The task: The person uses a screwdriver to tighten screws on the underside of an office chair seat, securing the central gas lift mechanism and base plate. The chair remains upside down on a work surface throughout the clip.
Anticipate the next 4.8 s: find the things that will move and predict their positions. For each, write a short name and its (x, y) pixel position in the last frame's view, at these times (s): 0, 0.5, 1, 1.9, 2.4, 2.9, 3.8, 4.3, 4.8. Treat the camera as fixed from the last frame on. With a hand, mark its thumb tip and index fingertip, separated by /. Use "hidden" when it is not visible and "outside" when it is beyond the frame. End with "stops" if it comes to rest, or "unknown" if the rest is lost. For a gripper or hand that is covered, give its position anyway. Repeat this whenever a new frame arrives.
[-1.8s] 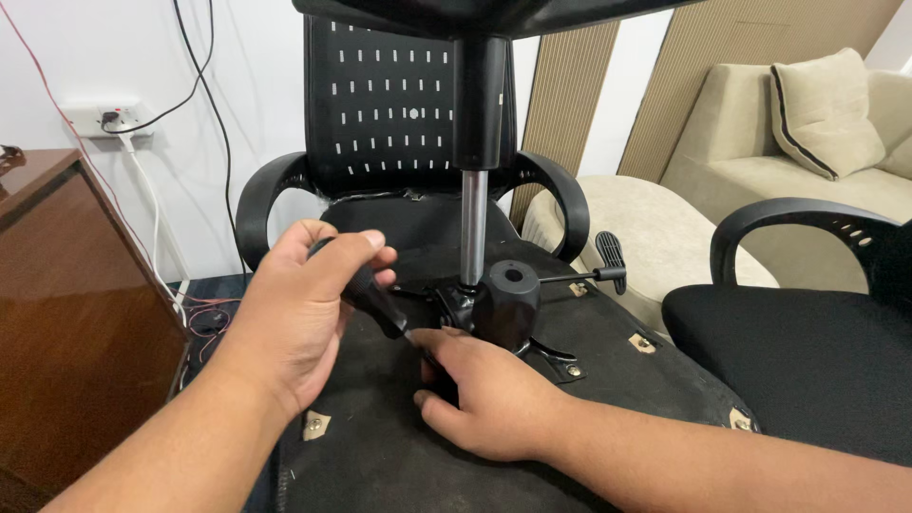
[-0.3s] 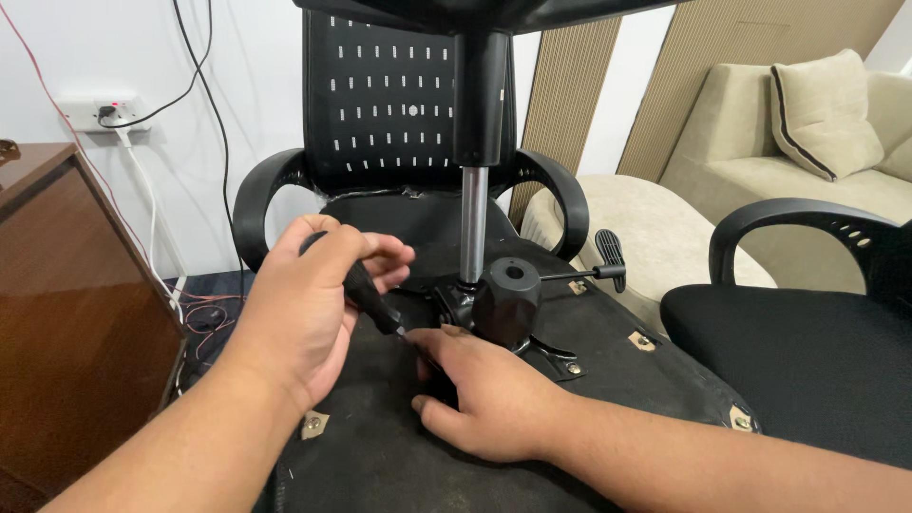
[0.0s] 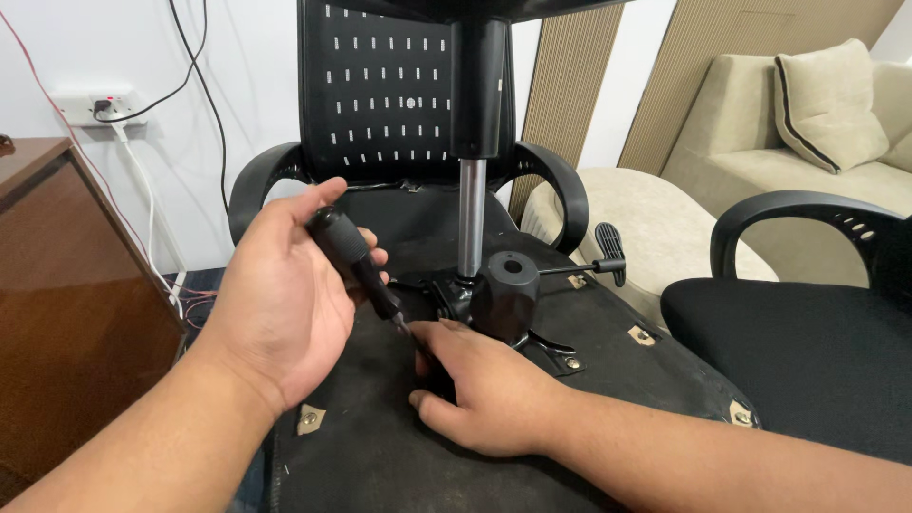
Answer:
black-handled screwdriver: (368, 278) (361, 299) (373, 288) (360, 300) (381, 280) (361, 286) (400, 279) (349, 302) (347, 301)
left hand: (320, 193)/(352, 192) (351, 206)/(345, 220) (369, 211)/(365, 224) (357, 219)/(345, 232) (342, 202)/(370, 204) (324, 196)/(344, 197) (364, 187)/(407, 194) (310, 203)/(317, 216) (329, 220)/(329, 235)
right hand: (419, 404)/(410, 336) (415, 406)/(401, 332) (417, 406)/(403, 336) (420, 407)/(408, 340) (417, 405)/(407, 331) (418, 405)/(408, 333) (414, 369)/(423, 350) (405, 379)/(409, 330) (411, 384)/(412, 328)

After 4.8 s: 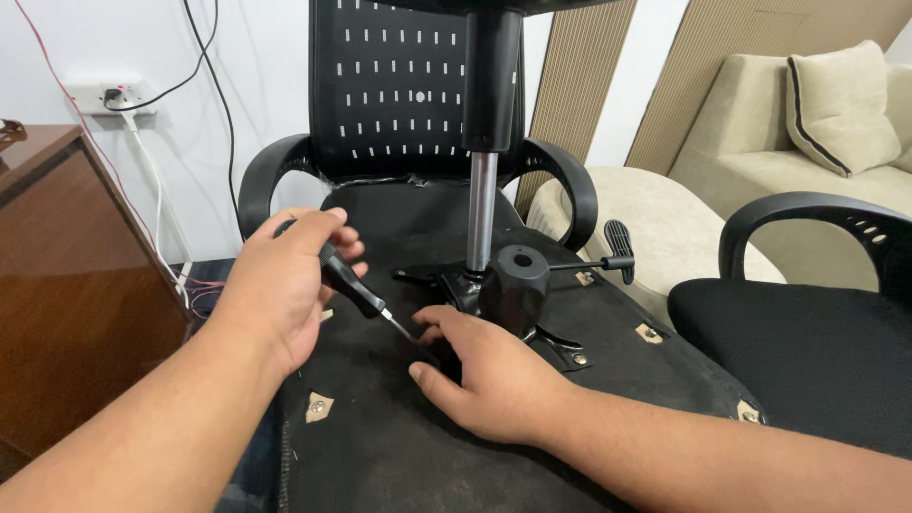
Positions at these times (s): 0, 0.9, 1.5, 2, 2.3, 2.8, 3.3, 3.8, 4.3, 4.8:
black-handled screwdriver: (355, 291) (374, 276) (364, 294) (380, 281) (358, 291) (374, 282) (372, 275) (359, 298) (375, 279) (361, 282)
left hand: (339, 209)/(339, 224) (341, 189)/(361, 212) (338, 199)/(350, 219) (355, 210)/(344, 225) (328, 205)/(326, 213) (357, 209)/(332, 229) (314, 196)/(344, 209) (310, 190)/(340, 216) (343, 200)/(341, 223) (320, 192)/(338, 209)

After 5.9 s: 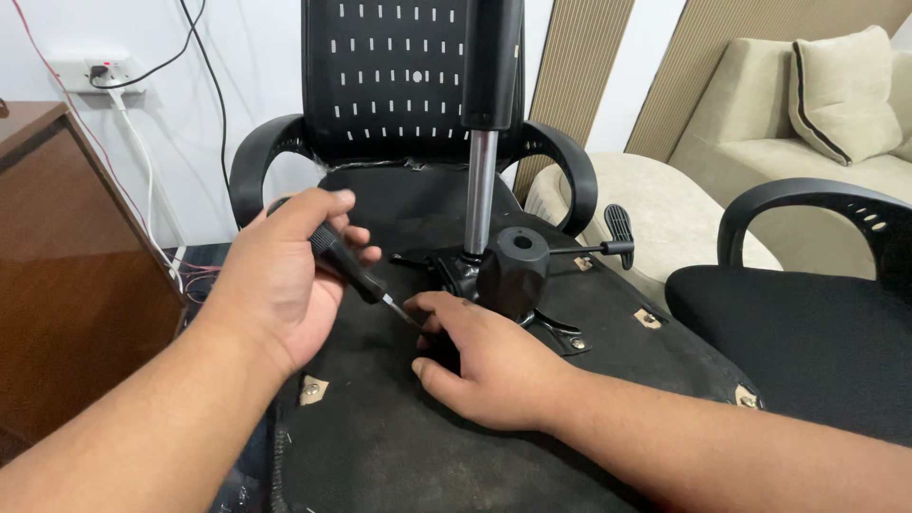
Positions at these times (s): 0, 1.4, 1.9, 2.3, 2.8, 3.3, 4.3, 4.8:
black-handled screwdriver: (356, 276) (356, 275) (370, 258) (367, 270) (353, 277) (369, 262) (362, 270) (387, 263)
left hand: (342, 189)/(336, 195) (321, 180)/(332, 203) (311, 169)/(350, 184) (335, 166)/(354, 199) (318, 171)/(334, 196) (325, 169)/(333, 191) (343, 170)/(340, 183) (364, 168)/(375, 194)

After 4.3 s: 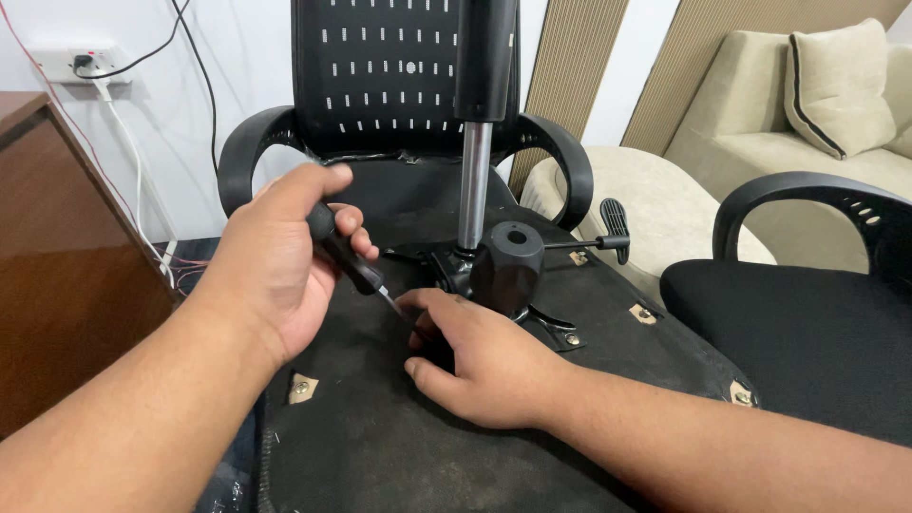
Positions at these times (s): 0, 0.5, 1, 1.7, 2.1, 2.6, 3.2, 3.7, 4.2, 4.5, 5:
black-handled screwdriver: (353, 268) (379, 261) (362, 251) (359, 255) (351, 265) (341, 279) (354, 254) (344, 265) (337, 280) (351, 261) (353, 271)
left hand: (334, 165)/(331, 178) (355, 163)/(367, 190) (296, 151)/(349, 163) (313, 164)/(326, 182) (306, 162)/(309, 172) (313, 189)/(293, 236) (301, 183)/(318, 177) (277, 170)/(304, 172) (301, 183)/(301, 197) (290, 159)/(326, 159) (336, 178)/(320, 186)

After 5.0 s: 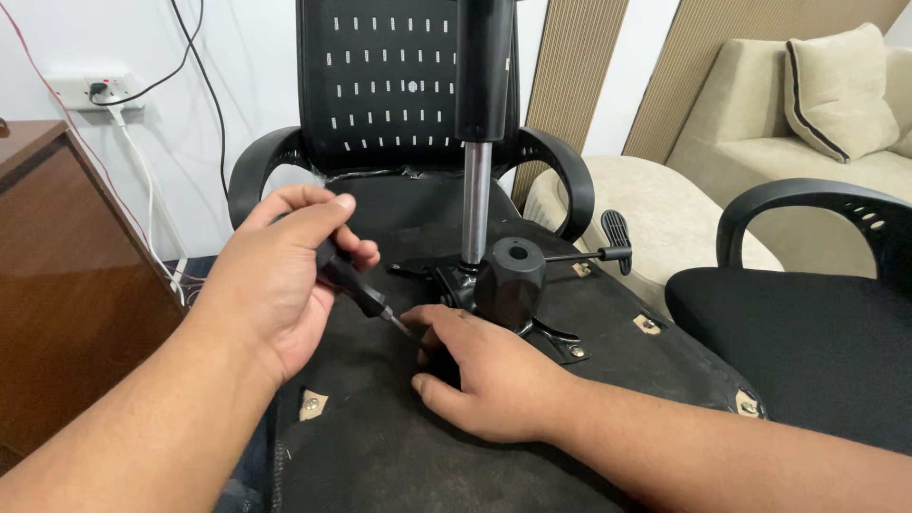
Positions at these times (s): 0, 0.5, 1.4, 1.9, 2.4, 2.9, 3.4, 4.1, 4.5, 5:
black-handled screwdriver: (358, 289) (366, 280) (344, 289) (361, 273) (359, 287) (369, 269) (351, 277) (352, 276) (343, 288) (364, 267)
left hand: (340, 200)/(325, 208) (338, 189)/(343, 220) (321, 205)/(321, 213) (314, 185)/(334, 203) (310, 162)/(337, 206) (340, 190)/(344, 202) (276, 191)/(312, 193) (273, 185)/(316, 199) (322, 205)/(319, 217) (310, 189)/(331, 205)

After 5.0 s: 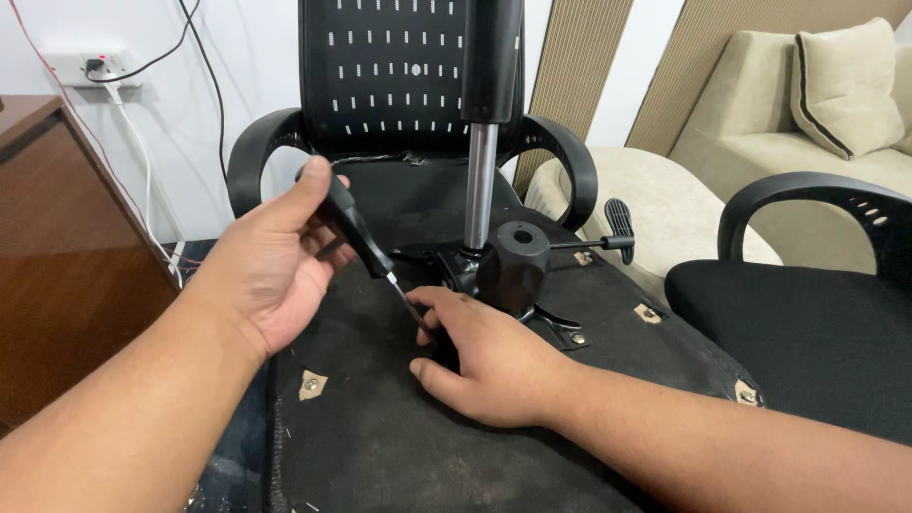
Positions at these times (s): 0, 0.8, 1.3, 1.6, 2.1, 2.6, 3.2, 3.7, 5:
black-handled screwdriver: (368, 249) (363, 254) (416, 246) (528, 280) (610, 204) (593, 207) (677, 117) (646, 155) (692, 127)
left hand: (315, 168)/(335, 186) (332, 176)/(337, 191) (417, 181)/(439, 159) (564, 315)/(575, 244) (544, 252)/(508, 188) (513, 283)/(500, 222) (546, 264)/(517, 221) (550, 243)/(546, 227) (536, 227)/(537, 195)
right hand: (417, 373)/(408, 296) (417, 372)/(409, 299) (424, 365)/(419, 298) (461, 350)/(451, 324) (600, 190)/(575, 190) (583, 205)/(589, 189) (705, 94)/(780, 1) (680, 159)/(737, 57) (799, 56)/(778, 68)

